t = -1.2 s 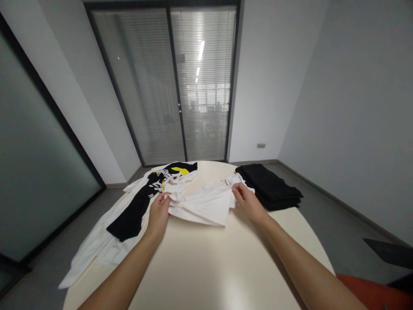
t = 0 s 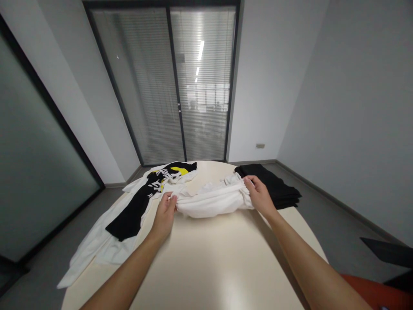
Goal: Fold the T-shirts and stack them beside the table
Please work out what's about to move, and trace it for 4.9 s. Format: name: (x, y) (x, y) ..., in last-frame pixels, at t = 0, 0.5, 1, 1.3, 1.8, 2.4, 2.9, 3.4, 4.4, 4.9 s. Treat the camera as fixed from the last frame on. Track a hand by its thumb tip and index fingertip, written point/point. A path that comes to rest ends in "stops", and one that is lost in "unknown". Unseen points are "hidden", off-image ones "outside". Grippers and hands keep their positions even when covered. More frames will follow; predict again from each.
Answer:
plain white T-shirt: (210, 201) (223, 238) (225, 242) (225, 245) (224, 246) (223, 246) (219, 243) (219, 242) (218, 241) (217, 234)
left hand: (177, 195)/(177, 197) (196, 220)/(196, 230) (204, 237)/(206, 239) (197, 223)/(201, 211) (192, 217)/(191, 217) (182, 203)/(183, 198) (174, 203)/(174, 192) (178, 205)/(179, 203) (171, 200)/(170, 203) (182, 207)/(175, 187)
right hand: (245, 179)/(242, 181) (241, 198)/(236, 209) (229, 222)/(226, 220) (236, 195)/(233, 188) (239, 204)/(241, 203) (240, 200)/(230, 186) (236, 191)/(233, 189) (234, 197)/(228, 194) (245, 184)/(246, 191) (234, 198)/(235, 179)

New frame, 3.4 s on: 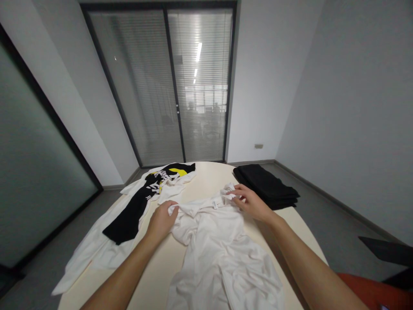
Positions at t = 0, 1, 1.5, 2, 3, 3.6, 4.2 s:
plain white T-shirt: (218, 243) (217, 242) (215, 235) (213, 236) (204, 229) (205, 227) (205, 216)
left hand: (176, 206)/(177, 204) (169, 201)/(169, 204) (180, 208)/(173, 188) (174, 217)/(174, 207) unknown
right hand: (233, 197)/(227, 194) (243, 184)/(244, 191) (232, 199)/(234, 180) (242, 204)/(246, 205) (244, 189)/(247, 172) (242, 203)/(246, 206) (244, 201)/(243, 193)

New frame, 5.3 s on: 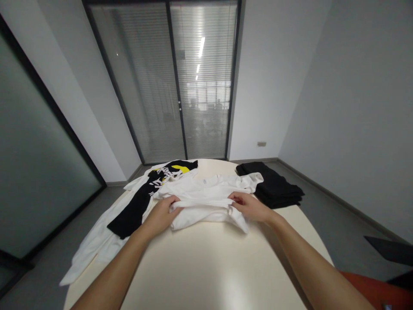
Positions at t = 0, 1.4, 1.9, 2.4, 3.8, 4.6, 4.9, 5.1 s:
plain white T-shirt: (206, 201) (209, 198) (210, 196) (210, 191) (210, 207) (215, 229) stops
left hand: (183, 207)/(183, 206) (172, 198)/(167, 197) (160, 186)/(158, 184) (142, 182)/(145, 179) (163, 185)/(163, 185) (176, 253)/(177, 258) (191, 269)/(188, 264) (202, 287)/(202, 265)
right hand: (231, 206)/(229, 206) (254, 178)/(253, 178) (262, 173)/(261, 173) (278, 169)/(274, 168) (266, 175)/(265, 179) (260, 195)/(256, 205) (252, 215)/(250, 217) (253, 225)/(249, 223)

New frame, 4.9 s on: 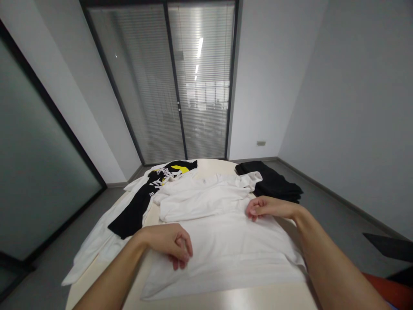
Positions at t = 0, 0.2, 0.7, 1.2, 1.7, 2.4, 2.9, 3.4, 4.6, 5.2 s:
plain white T-shirt: (216, 226) (215, 227) (214, 226) (214, 226) (214, 230) (215, 230) (210, 219) (208, 208) (211, 224) (209, 223)
left hand: (191, 267)/(189, 262) (203, 284)/(203, 263) (211, 291)/(214, 283) (212, 274)/(221, 246) outside/(230, 246) (214, 243)/(219, 222) (173, 185)/(173, 183) (172, 165)/(171, 166) (159, 180)/(157, 182) unknown
right hand: (251, 213)/(249, 215) (253, 222)/(248, 221) (244, 252)/(239, 244) (247, 293)/(249, 279) (235, 220)/(235, 217) (231, 200)/(231, 198) (238, 176)/(238, 175) (239, 159)/(242, 160) (180, 238)/(177, 229) outside/(136, 288)

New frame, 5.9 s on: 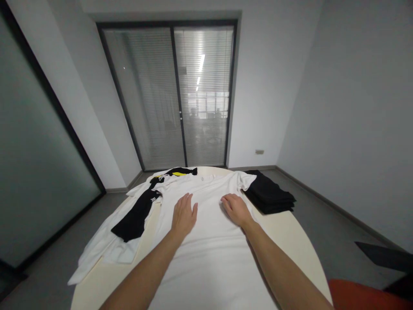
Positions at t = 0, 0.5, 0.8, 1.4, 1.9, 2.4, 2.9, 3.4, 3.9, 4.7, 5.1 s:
plain white T-shirt: (208, 232) (209, 237) (209, 234) (209, 228) (205, 221) (206, 221) (206, 221) (205, 220) (204, 219) (200, 219) (203, 222)
left hand: (195, 205)/(193, 195) (201, 215)/(197, 203) (192, 213)/(190, 204) (212, 207)/(208, 197) (215, 209)/(211, 198) (219, 214)/(216, 200) (219, 214)/(216, 200) (219, 214)/(216, 200) (219, 214)/(216, 199) (215, 209)/(213, 197) (222, 214)/(223, 199)
right hand: (224, 199)/(222, 201) (221, 214)/(222, 204) (221, 210)/(222, 202) (221, 203)/(224, 197) (243, 182)/(252, 180) (253, 179)/(259, 169) (242, 187)/(230, 177) (229, 197)/(219, 183) (219, 197)/(220, 189) (216, 182)/(217, 179) (240, 189)/(240, 189)

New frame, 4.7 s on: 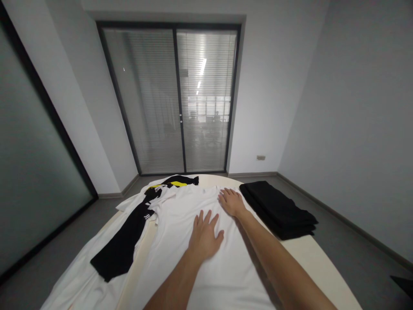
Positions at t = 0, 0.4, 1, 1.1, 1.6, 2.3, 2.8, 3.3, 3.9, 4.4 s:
plain white T-shirt: (203, 243) (206, 249) (208, 258) (208, 259) (208, 261) (200, 255) (199, 258) (198, 254) (195, 243) (195, 242)
left hand: (222, 232)/(218, 215) (232, 242)/(231, 221) outside outside outside/(288, 300) (237, 274)/(243, 275) (240, 280)/(258, 270) (244, 292)/(258, 287) (245, 303)/(254, 293) (243, 296)/(247, 294)
right hand: (221, 196)/(222, 191) (249, 206)/(249, 205) (250, 213)/(251, 207) (251, 215)/(250, 206) (252, 217)/(249, 204) (227, 219)/(224, 210) (220, 214)/(222, 214) (220, 212)/(218, 212) (218, 197)/(211, 193) (216, 192)/(215, 191)

